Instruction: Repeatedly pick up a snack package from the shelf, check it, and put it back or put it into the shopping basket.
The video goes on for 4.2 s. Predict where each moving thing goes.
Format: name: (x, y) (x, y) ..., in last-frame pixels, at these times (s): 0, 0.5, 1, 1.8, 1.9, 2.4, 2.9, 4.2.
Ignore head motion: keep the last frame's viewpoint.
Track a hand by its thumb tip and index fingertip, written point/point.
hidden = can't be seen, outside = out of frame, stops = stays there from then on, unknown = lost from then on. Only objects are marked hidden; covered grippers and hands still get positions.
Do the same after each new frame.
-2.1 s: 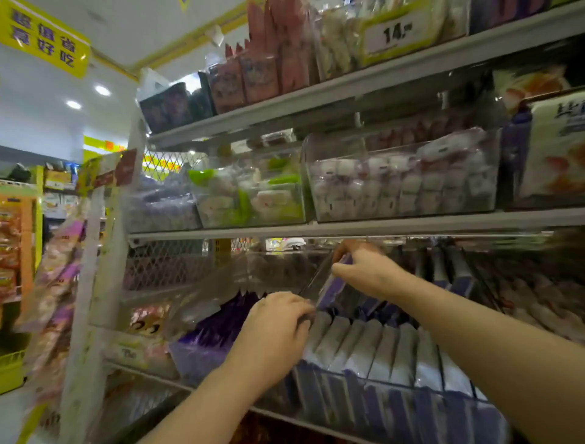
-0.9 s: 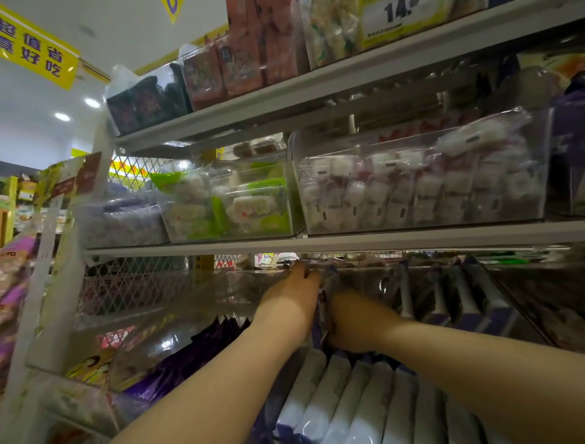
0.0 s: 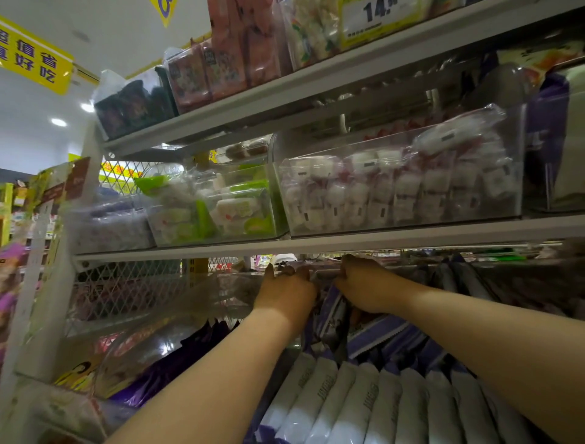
purple and white seaweed roll snack packet: (333, 313) (334, 316) (329, 309) (332, 355) (332, 354) (239, 353) (273, 371) outside
purple and white seaweed roll snack packet: hidden hidden hidden hidden hidden (409, 397) (452, 417) hidden
left hand: (300, 299)/(311, 285) (303, 313)/(308, 292) (299, 300)/(307, 301) (323, 358)/(301, 326) (319, 363)/(300, 322) (226, 368)/(210, 327) (258, 382)/(239, 337) outside
right hand: (332, 272)/(335, 272) (333, 280)/(341, 289) (331, 272)/(335, 272) (341, 424)/(342, 329) (342, 441)/(343, 309) (372, 436)/(346, 393) outside/(394, 389) outside

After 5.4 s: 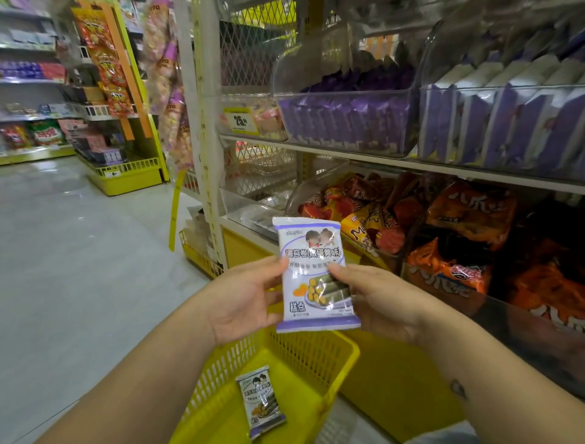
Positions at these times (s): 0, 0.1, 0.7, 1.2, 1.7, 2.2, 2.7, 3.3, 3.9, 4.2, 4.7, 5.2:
purple and white seaweed roll snack packet: (314, 274) (316, 274) (290, 277) (309, 283) (302, 300) (309, 294) (315, 290) (293, 260) (487, 12) outside (514, 10) (489, 35)
left hand: (293, 262)/(307, 260) (297, 274)/(312, 268) (288, 262)/(296, 245) (303, 273)/(306, 240) (278, 267)/(284, 246) (293, 275)/(282, 241) (316, 322)/(286, 246) (284, 258)/(289, 227) outside (439, 36)/(441, 7) (438, 49)/(455, 19) (439, 51)/(456, 24)
right hand: (326, 269)/(306, 279) (328, 267)/(307, 280) (314, 270)/(307, 242) (303, 282)/(307, 237) (284, 303)/(282, 245) (301, 290)/(294, 244) (308, 281)/(305, 246) (306, 296)/(302, 244) outside outside outside (471, 49)/(470, 36)

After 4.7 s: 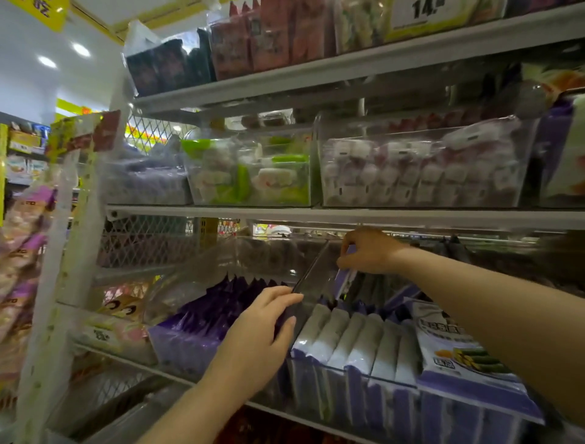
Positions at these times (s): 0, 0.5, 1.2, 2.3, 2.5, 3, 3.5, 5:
purple and white seaweed roll snack packet: (346, 275) (335, 279) (353, 284) hidden hidden hidden hidden hidden
purple and white seaweed roll snack packet: hidden hidden hidden hidden (350, 293) (355, 276) (344, 277) outside
left hand: (296, 313)/(305, 288) (297, 318)/(307, 296) (337, 286)/(353, 269) (316, 284)/(322, 286) (319, 283)/(324, 285) (333, 275)/(339, 273) (304, 271)/(313, 260) outside
right hand: (334, 261)/(341, 259) (326, 290)/(324, 275) (351, 288)/(346, 286) (346, 280)/(339, 289) (347, 270)/(339, 276) (348, 243)/(351, 259) (353, 257)/(344, 255) outside

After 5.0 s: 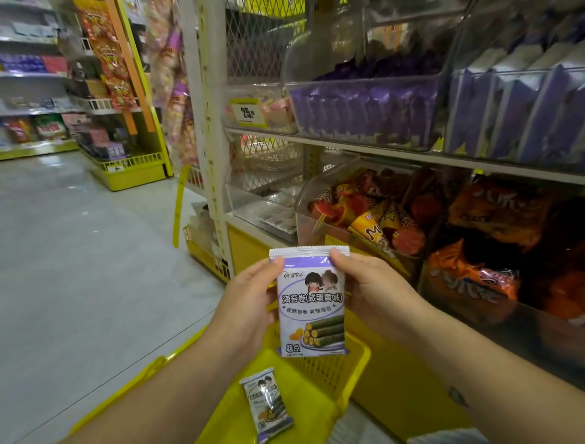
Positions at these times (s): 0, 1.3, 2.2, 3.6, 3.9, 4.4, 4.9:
purple and white seaweed roll snack packet: (311, 301) (299, 289) (312, 298) (292, 253) (308, 251) (303, 268) (299, 276)
left hand: (284, 261)/(297, 259) (314, 267)/(310, 249) (299, 270)/(297, 236) (294, 267)/(284, 236) (321, 285)/(306, 229) (302, 275)/(298, 238) (303, 304)/(306, 251)
right hand: (327, 252)/(306, 265) (296, 296)/(289, 267) (339, 239)/(335, 256) (297, 315)/(307, 246) (328, 264)/(306, 263) (316, 284)/(308, 263) (302, 288)/(291, 257)

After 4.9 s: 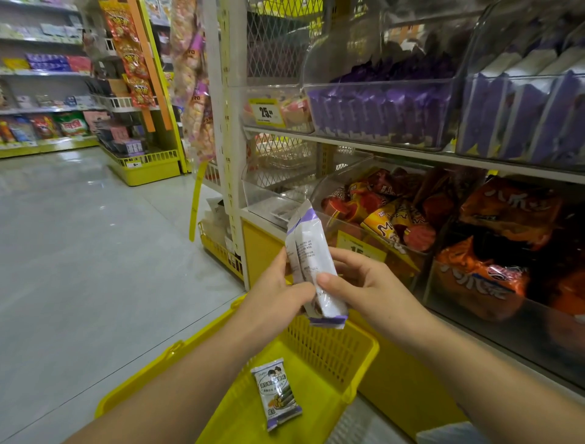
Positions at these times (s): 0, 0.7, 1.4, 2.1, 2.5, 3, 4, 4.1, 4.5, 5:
purple and white seaweed roll snack packet: (314, 265) (307, 269) outside outside outside (547, 6) hidden hidden hidden hidden
left hand: (317, 292)/(322, 243) (323, 252)/(323, 245) outside/(527, 16) outside outside outside unknown
right hand: (318, 276)/(308, 247) (305, 284)/(295, 251) outside outside (558, 34)/(560, 40) (559, 37)/(552, 47) outside outside outside outside

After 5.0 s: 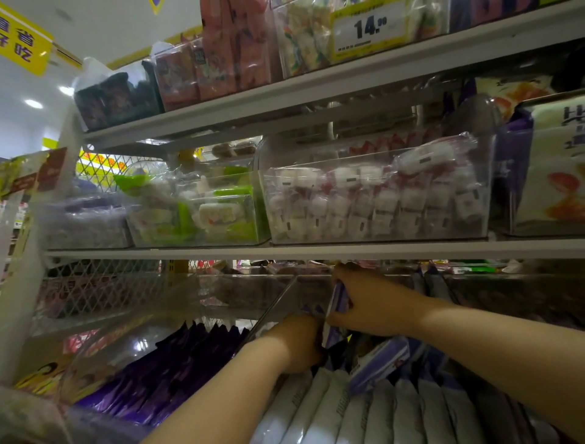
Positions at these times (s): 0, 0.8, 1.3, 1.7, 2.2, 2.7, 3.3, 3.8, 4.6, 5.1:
purple and white seaweed roll snack packet: hidden (388, 431) (350, 392) (286, 382) (287, 393) (284, 397) stops
purple and white seaweed roll snack packet: (335, 313) (329, 335) (346, 312) (344, 321) (330, 323) outside hidden hidden outside outside
left hand: (323, 347)/(322, 333) outside/(396, 384) (307, 420)/(318, 392) (273, 437)/(271, 415) outside/(293, 379) outside unknown
right hand: (321, 314)/(325, 285) (338, 331)/(334, 314) (356, 305)/(354, 298) (351, 314)/(350, 311) (341, 315)/(330, 302) outside unknown

